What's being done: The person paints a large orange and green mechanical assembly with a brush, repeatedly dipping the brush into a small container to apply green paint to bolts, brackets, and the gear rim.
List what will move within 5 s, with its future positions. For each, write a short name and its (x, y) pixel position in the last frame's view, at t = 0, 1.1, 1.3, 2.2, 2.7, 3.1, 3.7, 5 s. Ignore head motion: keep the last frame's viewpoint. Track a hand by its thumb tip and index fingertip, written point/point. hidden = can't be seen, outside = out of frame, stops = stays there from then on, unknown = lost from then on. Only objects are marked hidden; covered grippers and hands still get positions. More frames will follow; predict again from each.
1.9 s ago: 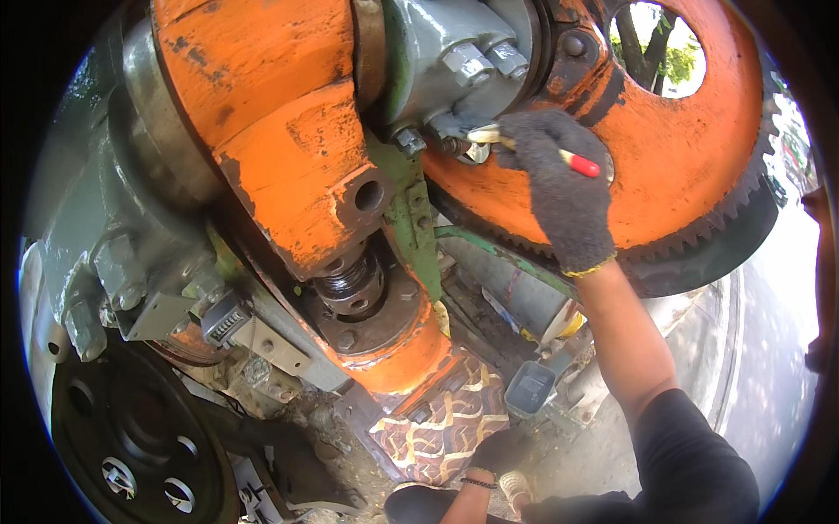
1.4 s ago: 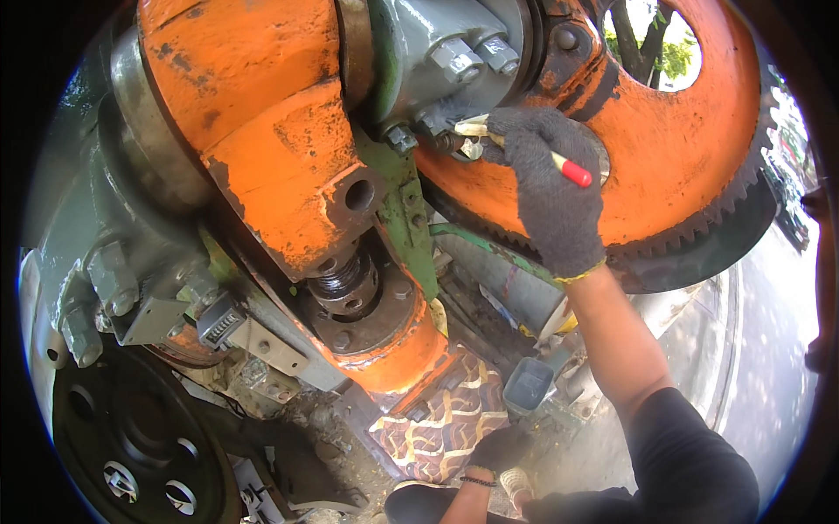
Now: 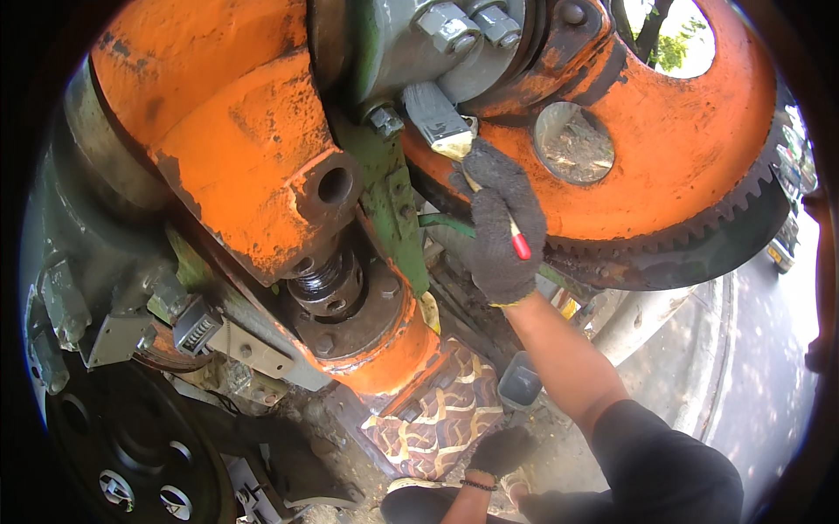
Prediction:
paintbrush with red-tipped wooden handle: (469, 176) (533, 185) (574, 192) (485, 111) (471, 115) (512, 85) (511, 93) (538, 188)
left hand: (524, 446)/(524, 444) (521, 441)/(518, 440) (521, 441)/(517, 440) (524, 431)/(516, 431) (527, 428)/(518, 428) (525, 425)/(517, 424) stops
right hand: (471, 199)/(470, 165) (543, 189)/(546, 157) (585, 191)/(589, 177) (472, 118)/(476, 92) (462, 117)/(459, 91) (482, 97)/(478, 72) (493, 99)/(476, 61) (553, 218)/(518, 197)

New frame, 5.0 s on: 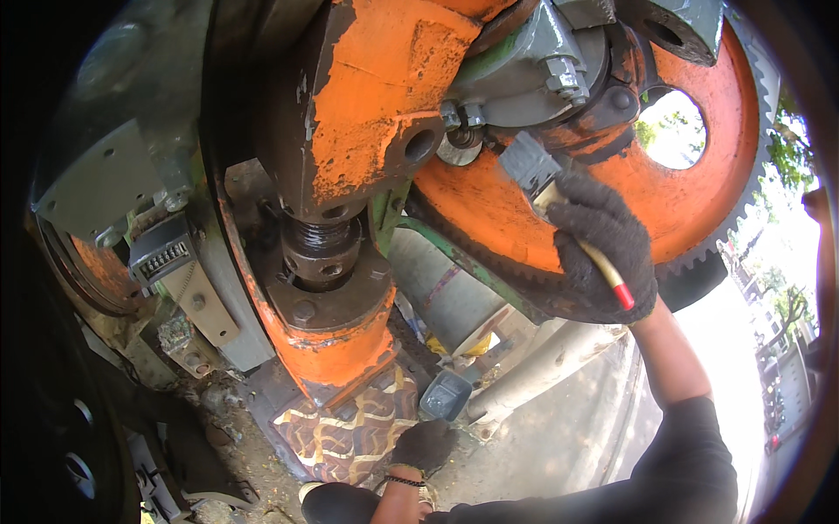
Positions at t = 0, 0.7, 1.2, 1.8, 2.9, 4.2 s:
paintbrush with red-tipped wooden handle: (561, 212) (563, 149) (592, 142) (678, 151) (565, 140) (653, 138)
right hand: (560, 240)/(549, 214) (562, 168)/(556, 137) (591, 159)/(588, 129) (661, 175)/(665, 143) (556, 157)/(557, 125) (649, 157)/(657, 127)

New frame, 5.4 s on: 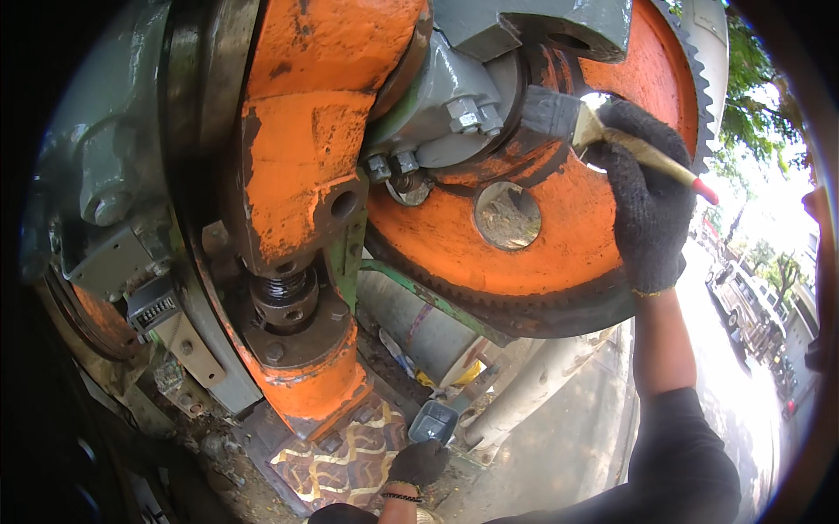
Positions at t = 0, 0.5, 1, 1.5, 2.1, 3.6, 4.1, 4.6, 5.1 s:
paintbrush with red-tipped wooden handle: (608, 135) (589, 275) (648, 379) (636, 379) (634, 388) (610, 398) (615, 398) (605, 398) (601, 415)
left hand: (445, 455)/(438, 451) (440, 455)/(432, 453) (513, 260)/(506, 238) (503, 155)/(497, 129) (456, 239)/(442, 219) (429, 190)/(423, 174) (397, 176)/(408, 208) (429, 203)/(428, 205) (454, 200)/(455, 199)
right hand: (606, 151)/(615, 115) (587, 285)/(590, 255) (648, 386)/(649, 370) (640, 389)/(643, 367) (636, 397)/(643, 378) (621, 397)/(612, 390) (620, 407)/(624, 388) (614, 399)/(608, 387) (609, 420)/(607, 399)

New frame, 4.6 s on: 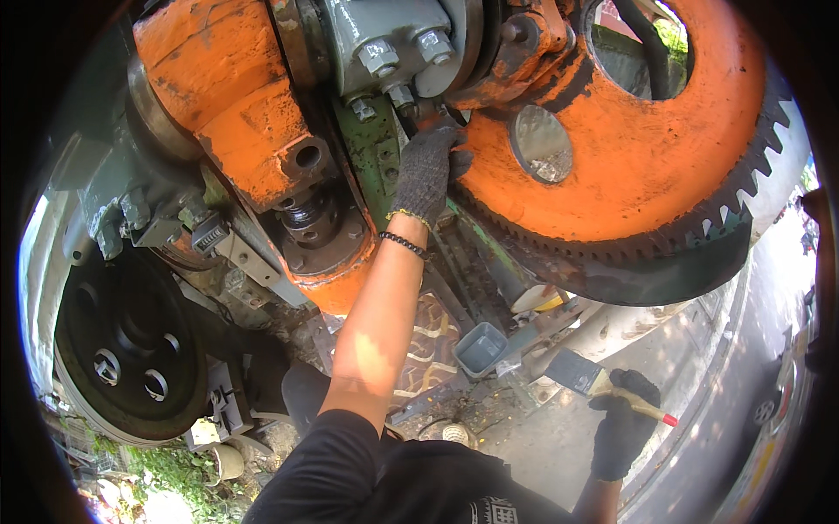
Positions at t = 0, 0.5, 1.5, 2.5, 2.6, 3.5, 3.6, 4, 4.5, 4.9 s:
paintbrush with red-tipped wooden handle: (611, 389) (601, 405) (463, 149) (454, 138) (452, 139) (448, 124) (443, 132) (445, 137) (441, 125) (434, 120)
left hand: (450, 129)/(457, 130) (466, 127)/(474, 124) (388, 410)/(385, 408) (388, 406)/(385, 406) (389, 407)/(385, 407) (393, 403)/(390, 401) (394, 402)/(391, 402) (398, 399)/(394, 400) stops
right hand: (616, 395)/(623, 378) (606, 416)/(618, 391) (463, 160)/(465, 142) (438, 130)/(445, 112) (439, 131)/(447, 114) (444, 128)/(449, 115) (441, 139)/(450, 127) (442, 151)/(445, 134) (434, 131)/(436, 116) (434, 128)/(435, 114)

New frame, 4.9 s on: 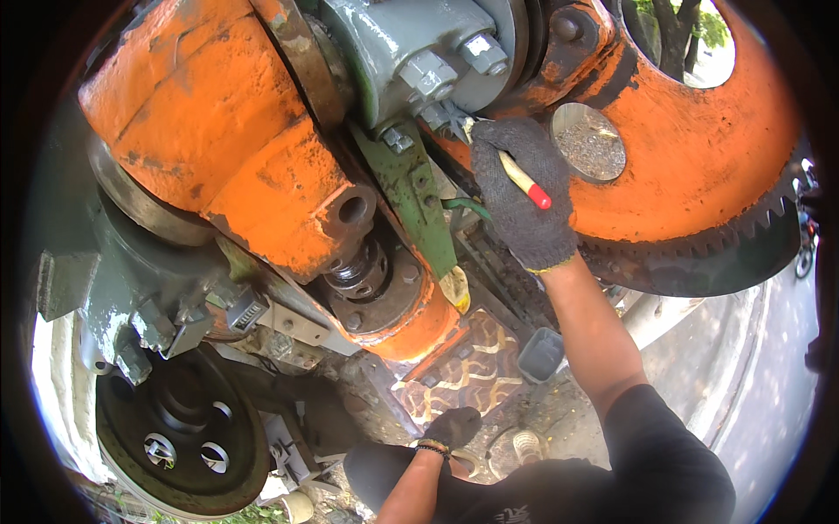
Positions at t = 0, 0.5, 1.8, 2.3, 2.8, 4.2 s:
paintbrush with red-tipped wooden handle: (485, 141) (492, 158) (491, 182) (479, 208) (480, 186) (465, 196)
right hand: (486, 151)/(484, 135) (487, 171)/(483, 144) (488, 194)/(490, 179) (476, 197)/(472, 190) (478, 190)/(479, 176) (456, 199)/(456, 183)

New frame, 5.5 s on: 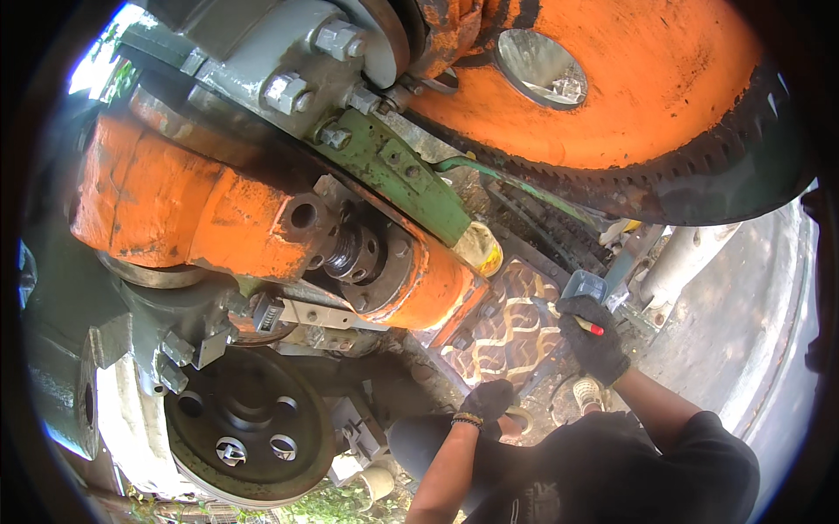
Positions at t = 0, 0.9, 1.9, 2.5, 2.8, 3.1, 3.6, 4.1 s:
paintbrush with red-tipped wooden handle: (564, 314) (607, 339) (622, 318) (621, 318) (621, 315) (626, 315) stops
left hand: (509, 410)/(504, 398) (526, 412)/(522, 401) (443, 136)/(412, 97) (435, 150)/(427, 141) (393, 115)/(415, 128) (386, 91)/(407, 116) (401, 103)/(411, 119) (398, 94)/(412, 102)
right hand: (563, 319)/(560, 311) (604, 338)/(603, 332) (625, 318)/(623, 309) (624, 317)/(622, 310) (626, 313)/(622, 306) (629, 316)/(627, 306) stops

